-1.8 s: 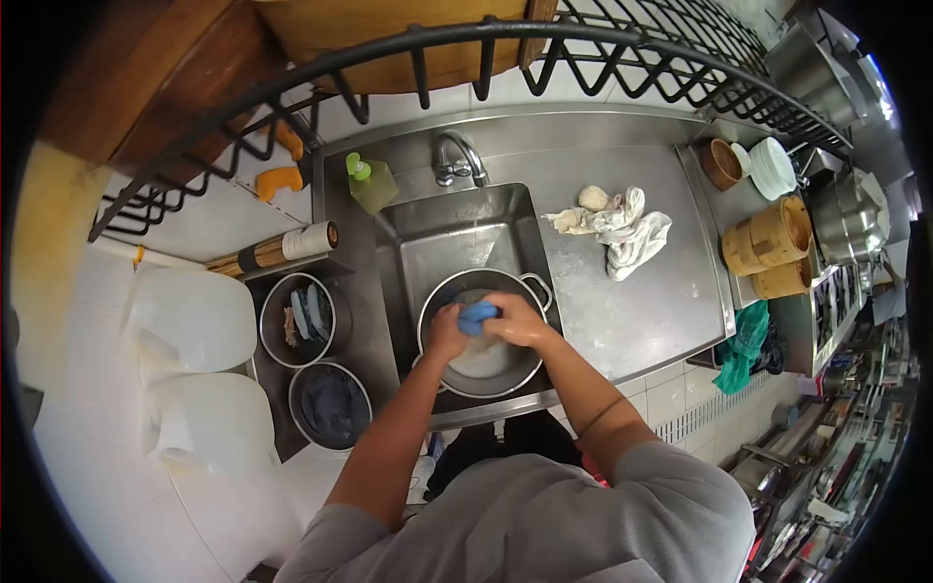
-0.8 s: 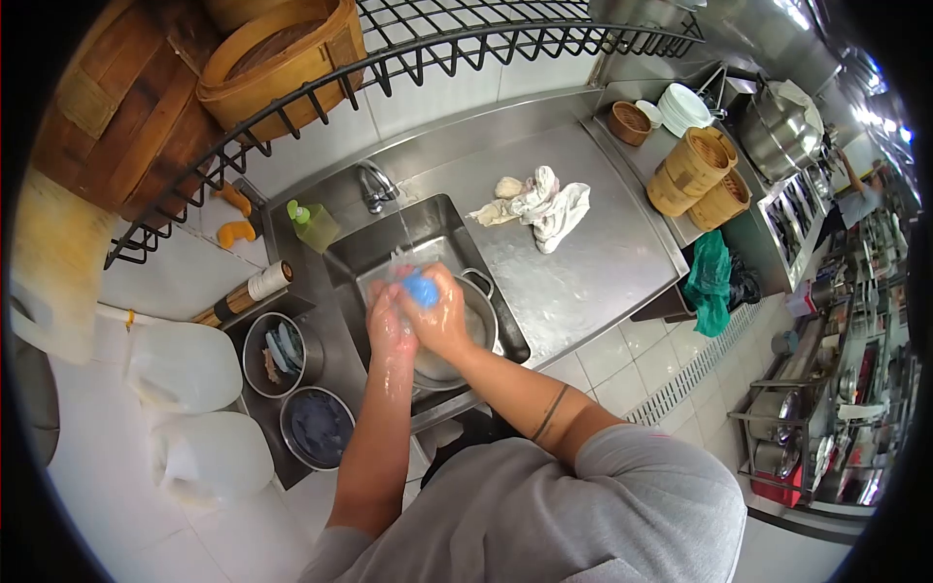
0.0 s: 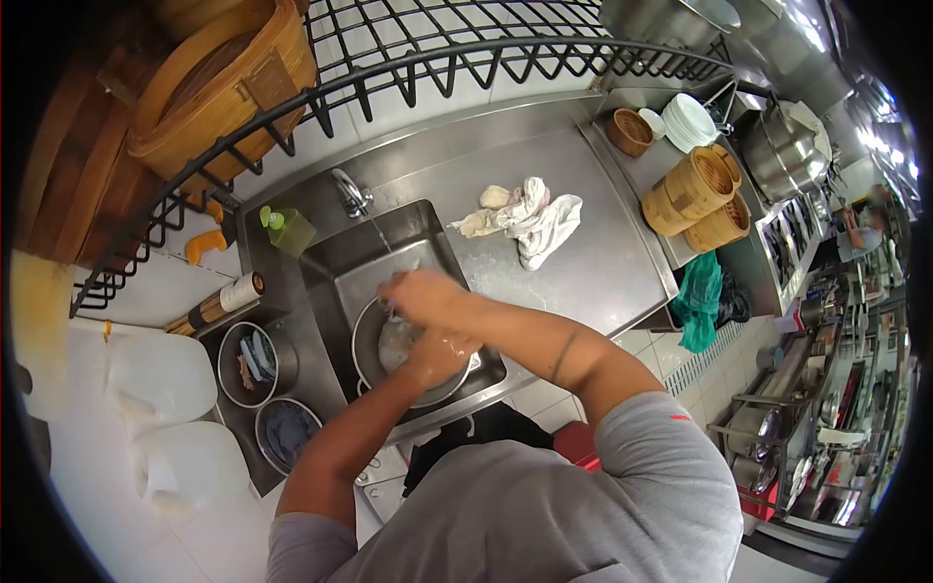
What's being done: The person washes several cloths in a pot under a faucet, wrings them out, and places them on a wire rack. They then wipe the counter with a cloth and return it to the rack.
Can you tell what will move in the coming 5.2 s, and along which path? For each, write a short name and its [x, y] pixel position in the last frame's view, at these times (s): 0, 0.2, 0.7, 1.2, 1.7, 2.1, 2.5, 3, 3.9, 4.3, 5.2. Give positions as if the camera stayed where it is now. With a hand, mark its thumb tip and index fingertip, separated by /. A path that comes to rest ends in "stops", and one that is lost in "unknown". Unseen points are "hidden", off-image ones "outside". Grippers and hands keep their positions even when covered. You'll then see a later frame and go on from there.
blue cloth: [492, 229] [510, 215] [537, 226] stops
pink cloth: hidden hidden hidden [390, 315] [401, 334] [390, 336] [404, 341] [410, 336] [358, 332] [346, 323] [540, 199]
left hand: [466, 344]/[467, 338] [443, 344]/[446, 334] [436, 376]/[433, 364] [375, 330]/[395, 327] [386, 335]/[392, 332] [378, 332]/[390, 330] [387, 330]/[392, 325] [395, 347]/[387, 327] [355, 323]/[358, 326] [401, 363]/[400, 363] [417, 344]/[417, 326]
right hand: [404, 303]/[392, 295] [493, 216]/[496, 197] [427, 321]/[423, 308] [375, 336]/[382, 344] [405, 320]/[416, 317] [386, 351]/[390, 350] [413, 326]/[421, 325] [413, 328]/[410, 329] [357, 344]/[369, 338] [337, 311]/[354, 317] [493, 235]/[493, 200]

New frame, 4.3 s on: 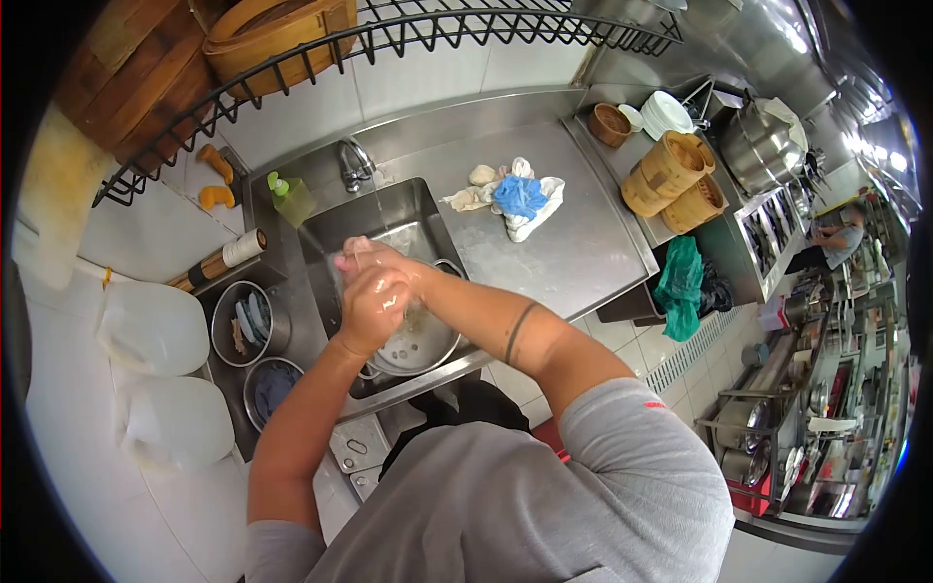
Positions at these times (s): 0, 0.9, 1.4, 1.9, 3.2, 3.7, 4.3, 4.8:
pink cloth: [347, 262] [525, 175] [513, 183] stops
cream cloth: hidden hidden hidden [385, 330] [396, 279] [394, 320] [405, 279] [351, 285]
left hand: [398, 295]/[396, 292] [407, 313]/[408, 296] [431, 352]/[425, 336] [372, 311]/[379, 313] [375, 286]/[388, 285] [391, 322]/[383, 300] [402, 288]/[395, 270] [335, 261]/[343, 256]
right hand: [340, 249]/[355, 257] [482, 203]/[482, 173] [436, 269]/[431, 251] [377, 302]/[383, 302] [361, 295]/[370, 301] [399, 338]/[403, 330] [426, 266]/[420, 259] [335, 292]/[342, 279]

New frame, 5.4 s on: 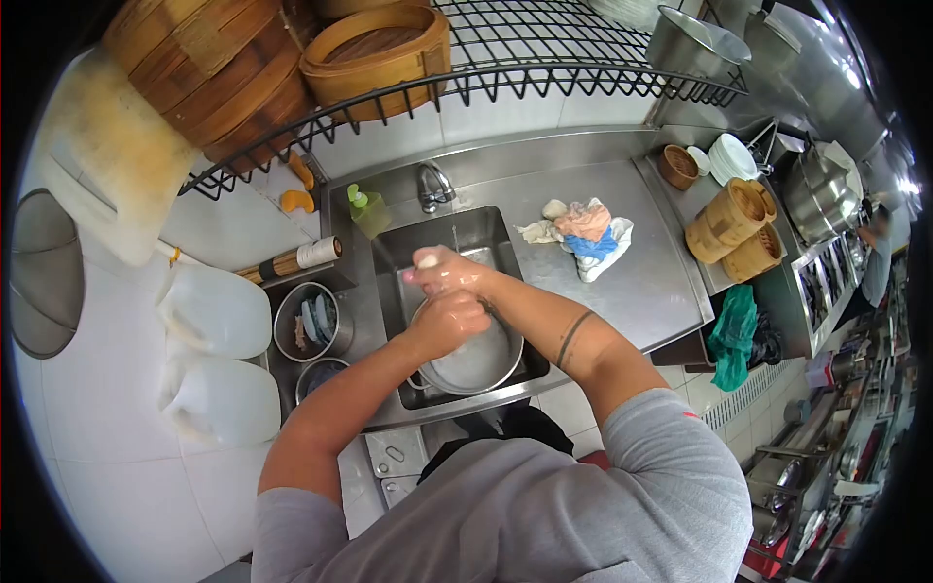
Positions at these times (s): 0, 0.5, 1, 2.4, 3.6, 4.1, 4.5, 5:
cream cloth: [427, 262] hidden hidden [607, 294] stops
steel stockpot: [466, 341] [466, 341] [465, 337] [469, 317] [455, 308] [436, 260] [448, 278] [453, 288]
left hand: [472, 326]/[473, 324] [523, 336]/[524, 330] [496, 391]/[489, 386] [431, 252]/[416, 270] [463, 254]/[433, 265] [459, 283]/[440, 292] [485, 317]/[468, 324] [493, 332]/[482, 332]
right hand: [404, 276]/[422, 277] [442, 317]/[438, 315] [586, 254]/[593, 224] [527, 308]/[504, 324] [505, 268]/[496, 291] [452, 174]/[448, 192] [439, 192]/[439, 183] [447, 200]/[448, 199]

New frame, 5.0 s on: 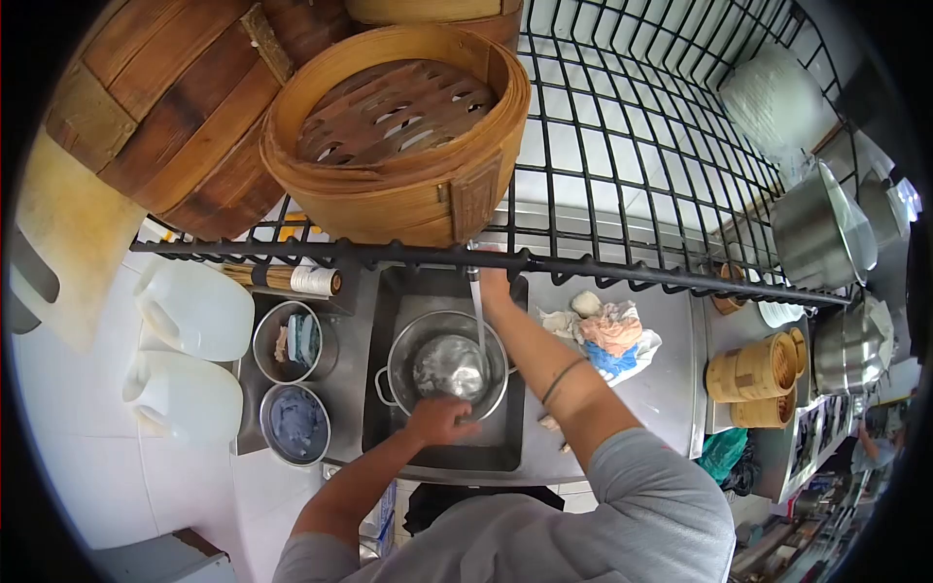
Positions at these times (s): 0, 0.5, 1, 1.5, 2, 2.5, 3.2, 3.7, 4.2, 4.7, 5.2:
steel stockpot: [448, 367] [447, 373] [443, 371] [443, 349] [454, 338] [465, 350] [460, 345] [465, 340] [450, 351] [450, 394] [451, 386]
left hand: [474, 422]/[464, 417] [468, 283]/[483, 278] [467, 416]/[462, 404] [438, 415]/[441, 403] [422, 375]/[401, 353] [417, 358]/[410, 339] [465, 290]/[471, 292] [481, 402]/[473, 395] [459, 354]/[441, 349] [472, 316]/[449, 321] [487, 297]/[474, 306]
right hand: [476, 256]/[477, 254] [482, 282]/[473, 278] [478, 294]/[461, 294] [474, 276]/[456, 289] [497, 260]/[448, 275] [476, 262]/[442, 292] [463, 282]/[460, 275] [465, 351]/[460, 350] [468, 354]/[479, 346] [470, 322]/[475, 334] [487, 306]/[485, 319]

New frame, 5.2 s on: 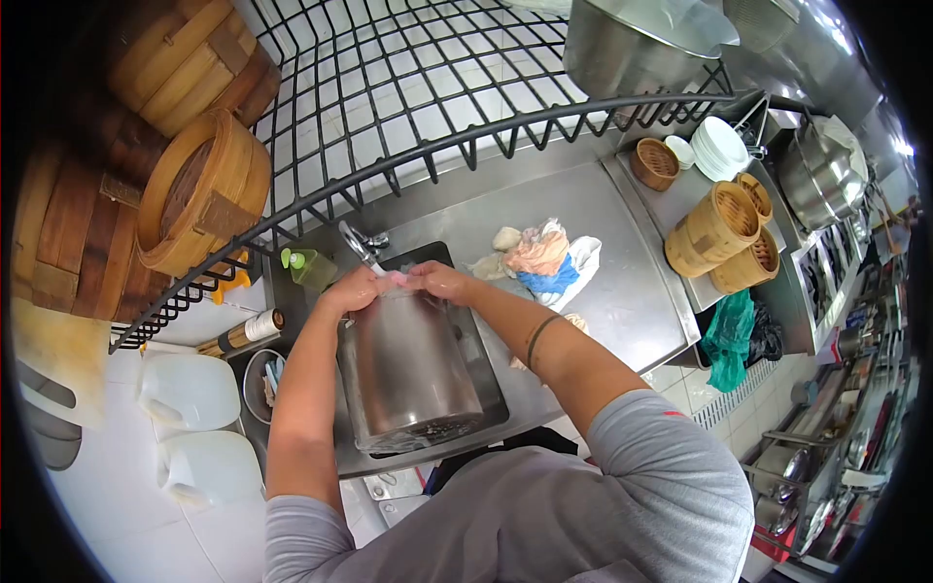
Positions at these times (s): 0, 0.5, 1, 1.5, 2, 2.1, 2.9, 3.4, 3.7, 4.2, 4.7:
blue cloth: [548, 280] [548, 280] [523, 282] [427, 313] [403, 355] [405, 356] [438, 392] hidden hidden hidden hidden
pink cloth: [538, 252] [538, 252] [525, 262] [429, 277] [427, 331] [427, 333] hidden hidden hidden hidden hidden
cream cloth: [571, 326] [571, 326] [571, 326] [571, 326] [571, 326] [571, 326] [518, 350] [431, 348] stops
white towel: [574, 274] [574, 274] [574, 274] [574, 274] [574, 274] [512, 306] [418, 363] stops
frayed beige rag: [488, 267] [488, 267] [488, 267] [408, 294] [393, 315] [391, 318] hidden hidden hidden hidden hidden
steel stockpot: [410, 364] [401, 328] [418, 342] stops
left hand: [395, 274]/[392, 287] [429, 347]/[404, 341] [451, 392]/[436, 392] [380, 291]/[409, 279] [397, 329]/[400, 311] [395, 331]/[396, 315] [390, 312]/[394, 302] [389, 387]/[389, 376] [407, 502]/[409, 499] [379, 499]/[382, 507] [425, 428]/[437, 417]
right hand: [399, 282]/[405, 293] [565, 291]/[492, 258] [542, 285]/[511, 266] [425, 320]/[409, 271] [439, 332]/[433, 289] [493, 331]/[487, 292] [524, 347]/[525, 336] [592, 345]/[612, 310] [561, 362]/[563, 340] [520, 379]/[533, 380] [378, 476]/[335, 464]

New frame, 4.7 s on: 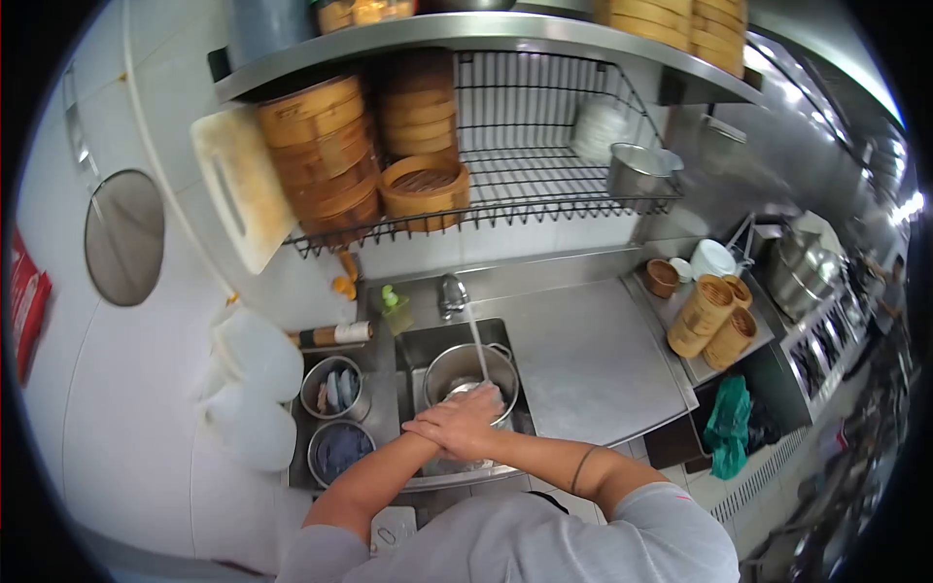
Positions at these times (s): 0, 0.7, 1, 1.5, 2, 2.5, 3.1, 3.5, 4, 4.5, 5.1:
left hand: [488, 416]/[499, 409] [455, 415]/[459, 396] [531, 478]/[560, 432] [469, 430]/[481, 410] [400, 476]/[391, 487] [401, 522]/[400, 522] [418, 554]/[420, 551] [415, 561]/[416, 557] [414, 570]/[417, 567] [429, 562]/[428, 560] [398, 535]/[400, 535]
right hand: [439, 451]/[411, 424] [452, 396]/[453, 383] [427, 397]/[409, 380] [462, 436]/[447, 421] [593, 459]/[594, 447] [594, 486]/[596, 479] [609, 453]/[609, 451] [676, 320]/[682, 316] [673, 309]/[683, 306] [634, 401]/[637, 388] [622, 486]/[624, 482]

